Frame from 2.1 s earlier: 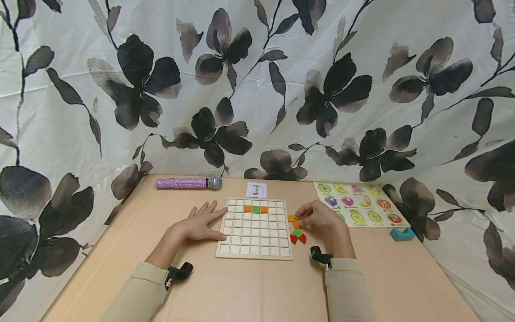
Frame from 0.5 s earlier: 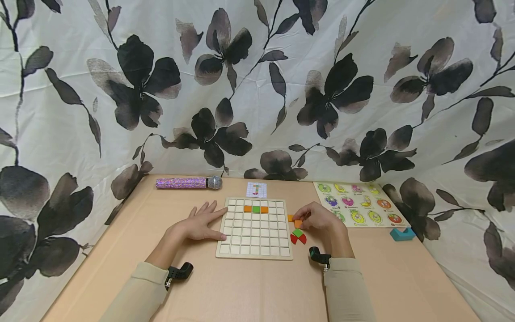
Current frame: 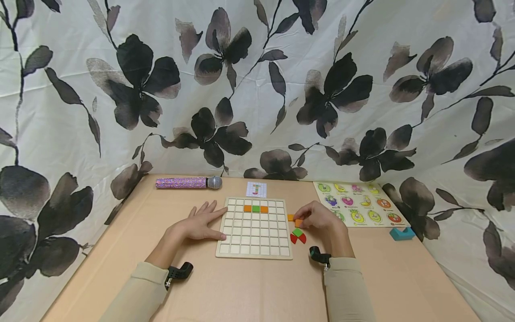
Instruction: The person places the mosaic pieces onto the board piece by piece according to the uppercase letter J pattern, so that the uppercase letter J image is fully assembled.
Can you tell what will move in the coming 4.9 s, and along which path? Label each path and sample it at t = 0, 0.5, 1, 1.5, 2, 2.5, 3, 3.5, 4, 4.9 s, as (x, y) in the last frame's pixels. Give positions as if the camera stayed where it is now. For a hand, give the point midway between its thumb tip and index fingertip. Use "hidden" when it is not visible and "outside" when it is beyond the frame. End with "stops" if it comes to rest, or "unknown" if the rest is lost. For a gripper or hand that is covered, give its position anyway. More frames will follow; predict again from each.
orange square mosaic tile: (299, 223) (299, 220) (291, 215) (283, 213) (275, 212) (267, 211) (261, 213) (258, 214) stops
right hand: (296, 224) (297, 221) (292, 216) (283, 214) (275, 214) (266, 214) (260, 216) (257, 216) stops

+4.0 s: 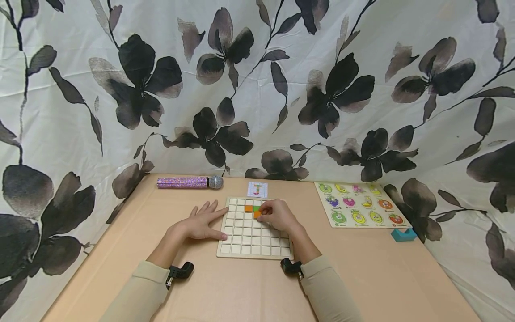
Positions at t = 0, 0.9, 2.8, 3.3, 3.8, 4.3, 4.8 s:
right hand: (256, 217) (256, 218) (272, 208) (285, 212) (296, 218) (299, 230) (298, 232)

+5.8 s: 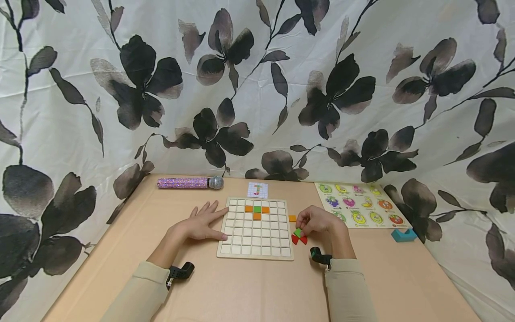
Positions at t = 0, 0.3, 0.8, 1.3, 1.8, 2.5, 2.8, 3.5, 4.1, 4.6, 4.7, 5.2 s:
green square mosaic tile: (299, 233) (298, 233) (298, 233) (295, 233) (295, 231) (295, 230) (294, 227) (284, 218) (277, 216) (271, 216) (270, 216) (264, 218)
right hand: (299, 233) (299, 233) (297, 233) (293, 234) (293, 233) (294, 229) (293, 225) (284, 219) (277, 218) (271, 218) (270, 219) (263, 222)

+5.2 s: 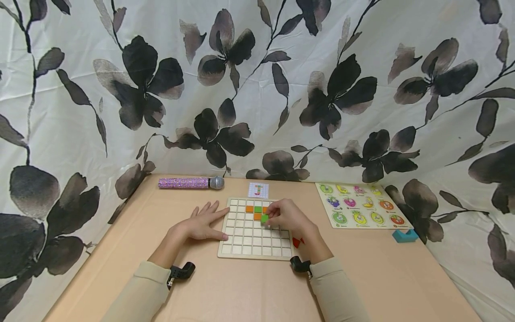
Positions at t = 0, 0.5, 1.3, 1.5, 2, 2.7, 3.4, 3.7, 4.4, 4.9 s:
right hand: (264, 222) (260, 224) (258, 226) (257, 226) (257, 227) (257, 227) (257, 225) (262, 218) (276, 207) (284, 206)

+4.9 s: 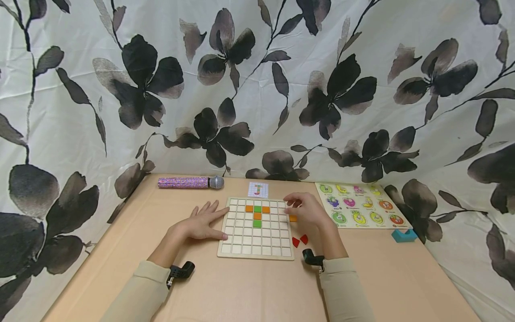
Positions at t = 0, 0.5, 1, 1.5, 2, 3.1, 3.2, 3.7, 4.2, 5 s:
orange square mosaic tile: (293, 218) (293, 218) (293, 218) (293, 219) (293, 218) (290, 215) (290, 214) (287, 213) (282, 213) (271, 217)
right hand: (283, 206) (287, 208) (290, 216) (290, 219) (290, 219) (289, 212) (288, 211) (286, 212) (281, 213) (271, 219)

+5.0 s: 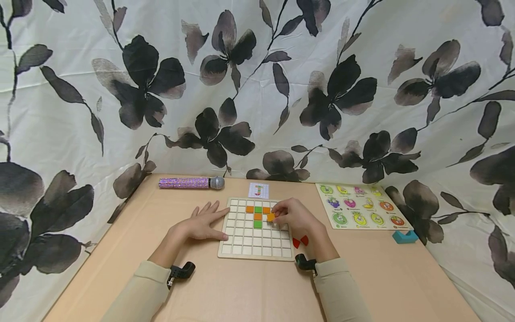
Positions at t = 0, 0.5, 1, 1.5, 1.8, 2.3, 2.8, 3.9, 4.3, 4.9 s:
orange square mosaic tile: (271, 217) (265, 222) (261, 226) (258, 230) stops
right hand: (271, 219) (265, 224) (260, 229) (258, 233) (258, 234) (257, 235) (257, 235) (277, 213) (289, 219) (300, 236)

